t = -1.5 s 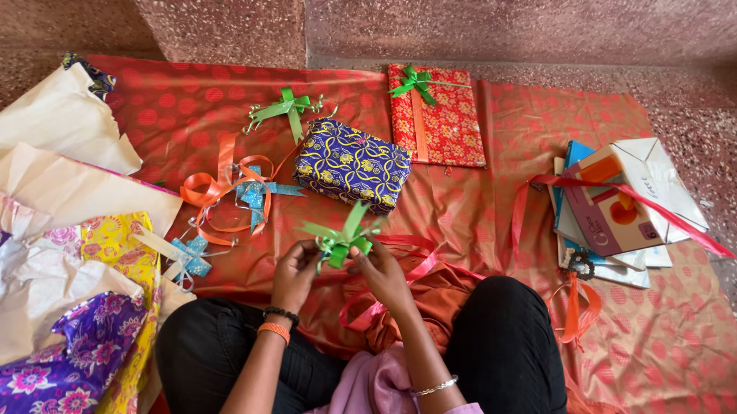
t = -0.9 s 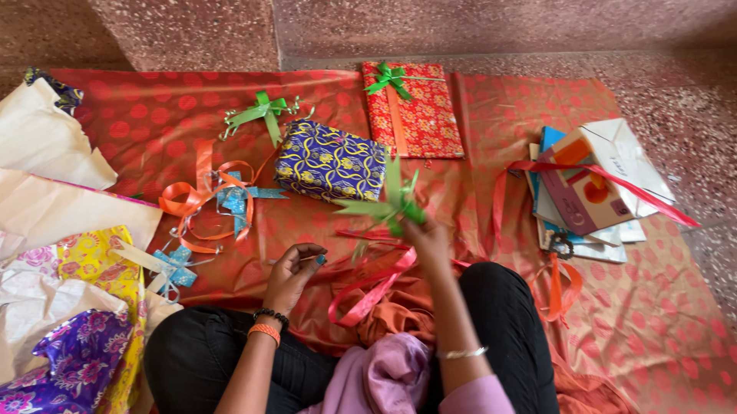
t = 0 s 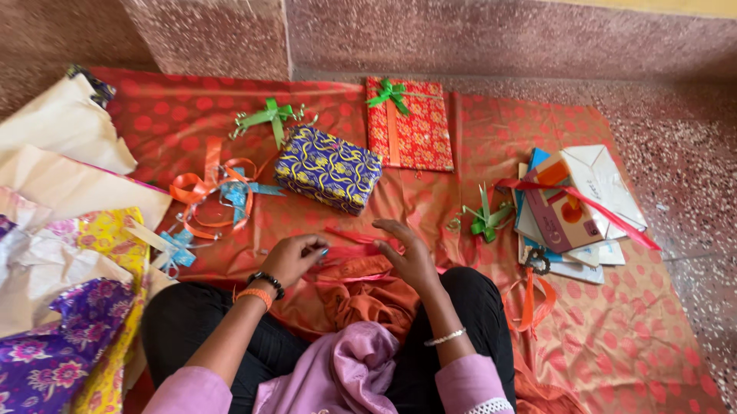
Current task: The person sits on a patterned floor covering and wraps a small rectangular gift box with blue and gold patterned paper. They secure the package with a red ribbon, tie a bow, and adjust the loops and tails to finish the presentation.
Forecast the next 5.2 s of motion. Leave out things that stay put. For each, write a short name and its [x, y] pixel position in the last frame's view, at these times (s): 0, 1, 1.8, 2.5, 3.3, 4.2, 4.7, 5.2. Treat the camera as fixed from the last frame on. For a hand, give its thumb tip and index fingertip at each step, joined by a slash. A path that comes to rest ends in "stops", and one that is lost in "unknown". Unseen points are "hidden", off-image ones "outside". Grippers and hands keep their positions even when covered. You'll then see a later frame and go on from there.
blue and gold wrapped gift box: [328, 169] [328, 169] [328, 169] [328, 169] [318, 162] [275, 222] [273, 221] [264, 214]
red ribbon: [355, 262] [321, 202] [322, 174] [328, 178] [326, 177] [298, 260] [355, 244] [402, 230]
left hand: [323, 251]/[324, 247] [247, 187]/[255, 182] [266, 150]/[266, 148] [276, 164]/[276, 162] [278, 167]/[279, 164] [218, 214]/[229, 202] [237, 224]/[249, 220] [229, 221]/[236, 221]
right hand: [375, 244]/[376, 223] [397, 211]/[397, 204] [379, 194]/[378, 196] [375, 193]/[373, 195] [371, 197]/[366, 195] [376, 227]/[369, 213] [364, 229]/[348, 211] [342, 244]/[330, 230]

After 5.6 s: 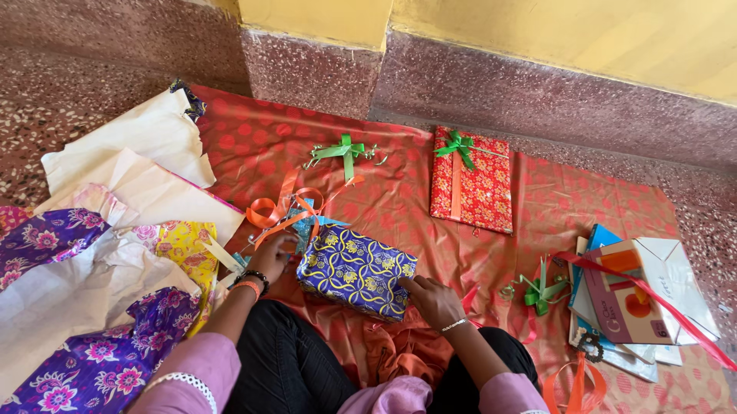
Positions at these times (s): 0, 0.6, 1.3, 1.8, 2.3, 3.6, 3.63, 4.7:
red ribbon: [469, 300] [471, 310] [472, 309] [472, 313] [455, 308] [392, 246] [389, 243] [327, 245]
left hand: [284, 259]/[294, 245] [305, 265]/[293, 250] [310, 265]/[308, 246] [312, 260]/[314, 247] [313, 259]/[314, 246] [299, 256]/[319, 250] [298, 257]/[318, 250] [271, 241]/[274, 247]
right hand: [411, 296]/[402, 280] [411, 297]/[405, 283] [410, 296]/[405, 280] [409, 294]/[403, 280] [414, 298]/[414, 274] [391, 284]/[381, 267] [386, 287]/[377, 269] [344, 277]/[335, 267]

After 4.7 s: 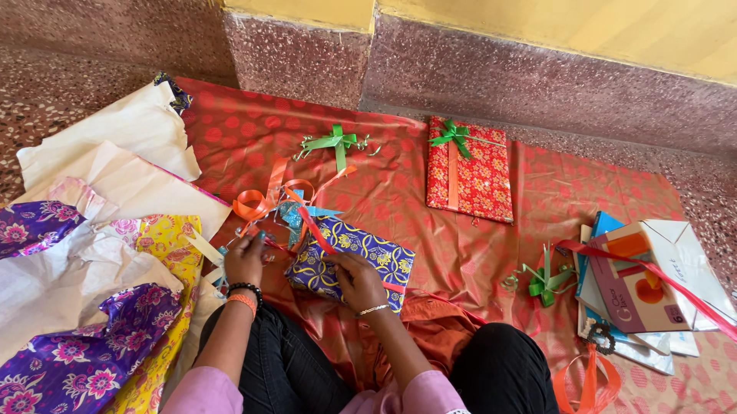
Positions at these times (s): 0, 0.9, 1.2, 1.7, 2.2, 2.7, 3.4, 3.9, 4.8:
blue and gold wrapped gift box: [351, 265] [351, 265] [351, 265] [355, 262] [382, 267] [411, 272] [409, 251] stops
red ribbon: [319, 237] [316, 245] [317, 245] [332, 240] [391, 259] [411, 262] [408, 240] [401, 240] [412, 251]
left hand: [261, 235]/[264, 242] [318, 264]/[318, 256] [285, 241]/[288, 237] [301, 250]/[305, 240] [353, 249]/[356, 227] [409, 241]/[421, 215] [382, 249]/[386, 239] [386, 259]/[375, 244] [419, 223]/[415, 206]
right hand: [336, 269]/[326, 258] [315, 272]/[321, 261] [315, 262]/[318, 258] [336, 257]/[337, 257] [420, 261]/[410, 263] [447, 268]/[438, 266] [433, 262]/[426, 252] [424, 257]/[417, 253] [420, 258]/[412, 253]

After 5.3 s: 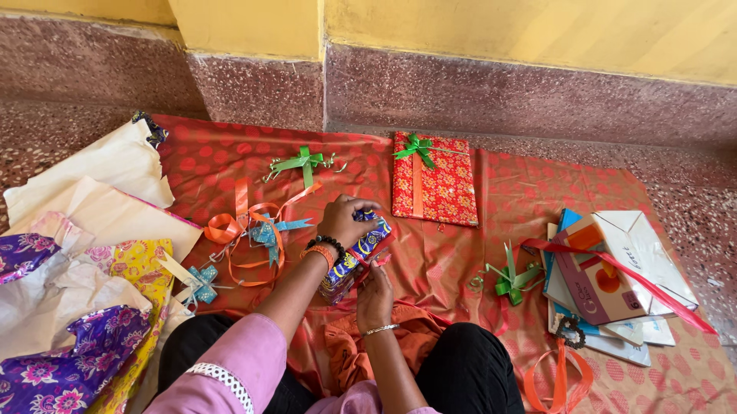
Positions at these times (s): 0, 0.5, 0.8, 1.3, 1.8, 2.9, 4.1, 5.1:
blue and gold wrapped gift box: [355, 253] [352, 254] [351, 254] [345, 249] [332, 276] [323, 288] stops
red ribbon: [371, 255] [370, 256] [370, 256] [355, 248] [305, 254] [287, 274] stops
left hand: [378, 225]/[375, 209] [375, 222]/[367, 222] [371, 223]/[363, 215] [328, 227]/[325, 216] [279, 268]/[268, 252] [274, 269]/[277, 267] [263, 283]/[259, 264] [262, 271]/[257, 271]
right hand: [377, 263]/[371, 263] [378, 263]/[371, 263] [377, 264]/[370, 263] [373, 257]/[367, 257] [316, 260]/[314, 266] [297, 272]/[303, 268] stops

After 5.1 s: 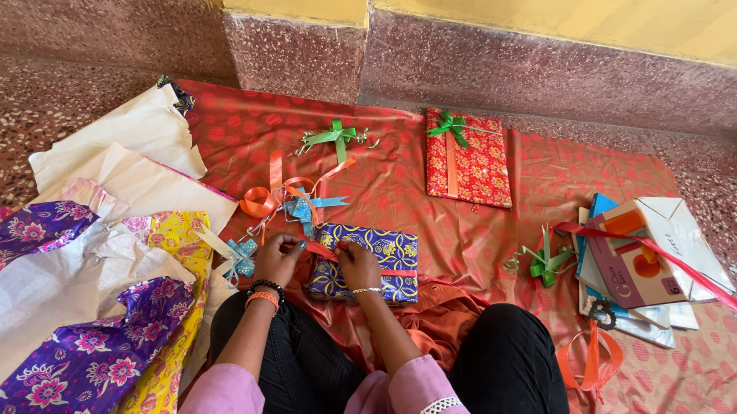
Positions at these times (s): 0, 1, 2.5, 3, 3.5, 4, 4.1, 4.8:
left hand: [303, 244]/[297, 244] [279, 235]/[279, 225] [326, 238]/[323, 235] [312, 242]/[313, 242] [312, 240]/[312, 237] [314, 243]/[314, 263] [318, 246]/[316, 264] [313, 248]/[317, 246]

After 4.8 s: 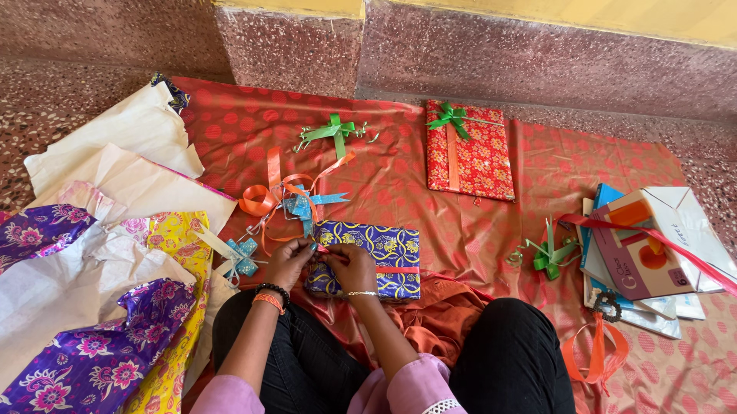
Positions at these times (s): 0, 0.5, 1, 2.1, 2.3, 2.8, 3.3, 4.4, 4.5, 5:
left hand: [313, 246]/[316, 245] [317, 249]/[318, 247] [317, 249]/[319, 245] [315, 243]/[314, 238] [312, 243]/[313, 238] [319, 245]/[311, 245] [302, 241]/[304, 234] [318, 246]/[315, 246] stops
right hand: [325, 257]/[330, 248] [327, 251]/[326, 244] [329, 251]/[332, 247] [335, 243]/[336, 242] stops

